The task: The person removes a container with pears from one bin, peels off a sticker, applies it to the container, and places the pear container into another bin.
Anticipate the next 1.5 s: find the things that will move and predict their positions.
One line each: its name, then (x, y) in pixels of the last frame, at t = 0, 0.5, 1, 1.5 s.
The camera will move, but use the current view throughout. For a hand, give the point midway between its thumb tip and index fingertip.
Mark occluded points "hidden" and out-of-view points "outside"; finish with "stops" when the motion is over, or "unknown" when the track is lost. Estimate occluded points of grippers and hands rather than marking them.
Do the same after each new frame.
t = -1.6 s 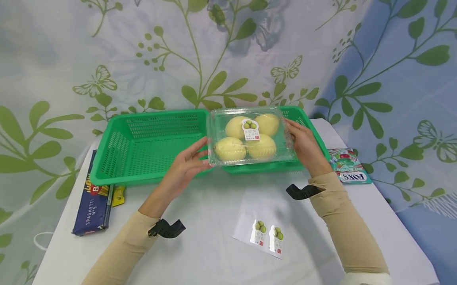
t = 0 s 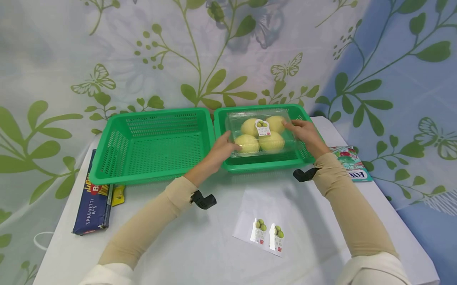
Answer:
right hand: (291, 120) (290, 130) stops

